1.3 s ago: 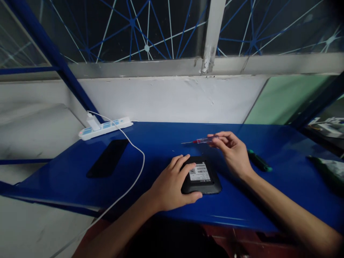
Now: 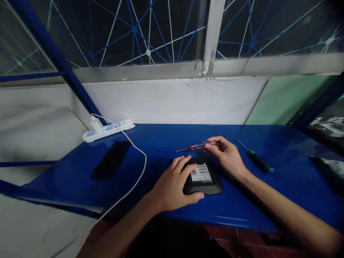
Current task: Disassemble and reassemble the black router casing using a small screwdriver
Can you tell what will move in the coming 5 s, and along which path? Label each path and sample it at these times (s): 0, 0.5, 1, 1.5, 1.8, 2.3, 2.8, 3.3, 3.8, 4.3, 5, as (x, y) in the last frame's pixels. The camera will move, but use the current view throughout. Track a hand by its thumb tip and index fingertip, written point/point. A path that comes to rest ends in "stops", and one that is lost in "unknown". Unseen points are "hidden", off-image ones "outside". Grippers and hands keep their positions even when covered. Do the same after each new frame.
small screwdriver with clear and red handle: (196, 147) (214, 146) (214, 157) (213, 157) (213, 157) (217, 141) (217, 142) (212, 148) (203, 157) (201, 159) (200, 159)
left hand: (200, 198)/(197, 167) (197, 196)/(193, 163) (195, 196)/(199, 169) (201, 207)/(205, 176) (200, 204)/(203, 174) (198, 189)/(190, 158) (198, 189)/(190, 158) (199, 202)/(193, 160) unknown
right hand: (207, 145)/(209, 142) (224, 134)/(222, 131) (218, 141)/(214, 139) (217, 142)/(213, 139) (217, 142)/(213, 140) (227, 131)/(227, 129) (227, 131)/(227, 130) (223, 135)/(221, 132) (212, 142)/(209, 140) (209, 144)/(206, 142) (210, 144)/(207, 142)

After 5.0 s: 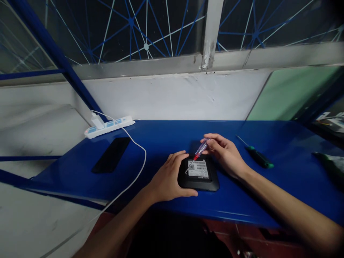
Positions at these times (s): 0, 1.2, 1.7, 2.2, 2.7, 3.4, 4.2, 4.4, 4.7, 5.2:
small screwdriver with clear and red handle: (197, 155) (199, 153) (199, 154) (209, 144) (216, 143) stops
left hand: (196, 197)/(191, 155) (197, 198)/(191, 156) (197, 198)/(192, 160) (196, 197)/(190, 164) (197, 195)/(190, 159) stops
right hand: (208, 140)/(205, 137) (210, 138)/(207, 135) (208, 139)/(206, 136) (220, 130)/(219, 126) (224, 128)/(224, 123) (223, 132)/(221, 120) (222, 131)/(220, 122) (225, 131)/(221, 120) (227, 130)/(223, 120) (222, 131)/(223, 120)

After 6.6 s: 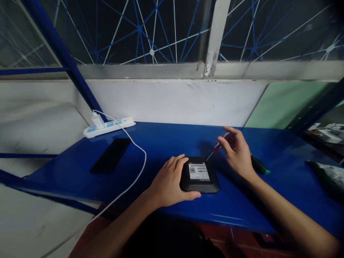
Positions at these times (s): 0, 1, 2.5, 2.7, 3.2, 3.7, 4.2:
small screwdriver with clear and red handle: (216, 148) (212, 156) (214, 156) (213, 156) (213, 156) (213, 157) (215, 158)
black router with white label: (199, 175) (195, 169) stops
left hand: (198, 197)/(189, 160) (194, 186)/(185, 154) stops
right hand: (219, 138)/(223, 128) (213, 145)/(214, 135) (223, 139)/(214, 130) (219, 140)/(213, 130) (217, 142)/(213, 131) (220, 140)/(214, 135) (214, 143)/(213, 135)

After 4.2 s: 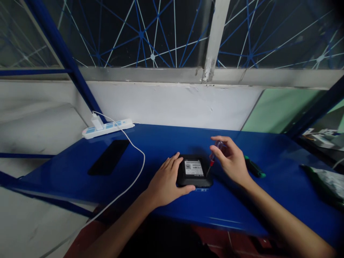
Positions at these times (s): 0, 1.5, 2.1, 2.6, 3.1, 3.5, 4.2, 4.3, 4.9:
small screwdriver with clear and red handle: (212, 161) (204, 154) (203, 156) stops
black router with white label: (194, 172) (201, 170) stops
left hand: (193, 188)/(184, 159) (197, 187)/(192, 158) stops

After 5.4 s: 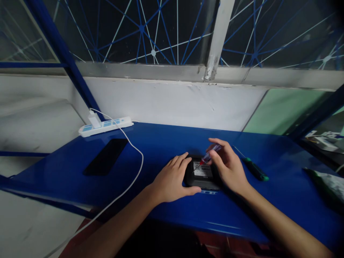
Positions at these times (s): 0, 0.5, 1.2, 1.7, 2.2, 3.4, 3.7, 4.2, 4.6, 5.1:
small screwdriver with clear and red handle: (204, 161) (218, 149) stops
right hand: (211, 152)/(209, 140) (224, 139)/(230, 128) (224, 139)/(227, 130) (230, 136)/(229, 130) (231, 136)/(229, 130) (228, 136)/(226, 131) (227, 137)/(226, 129) (225, 138)/(225, 133) (227, 137)/(225, 130) (223, 138)/(225, 128)

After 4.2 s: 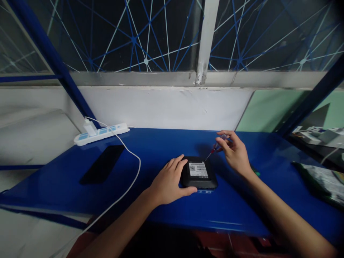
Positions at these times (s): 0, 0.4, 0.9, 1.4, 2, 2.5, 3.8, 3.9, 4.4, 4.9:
small screwdriver with clear and red handle: (214, 149) (214, 149) (213, 148) (212, 155) (211, 157) stops
left hand: (197, 191)/(189, 160) (197, 191)/(189, 160) (195, 192)/(189, 160) (189, 185)/(183, 155) unknown
right hand: (217, 138)/(218, 134) (219, 137)/(217, 131) (216, 139)/(217, 129) (214, 142)/(213, 133) (211, 145)/(211, 138) (216, 143)/(212, 139) (217, 142)/(212, 139) (214, 143)/(212, 140) (217, 142)/(212, 139) (212, 143)/(211, 138)

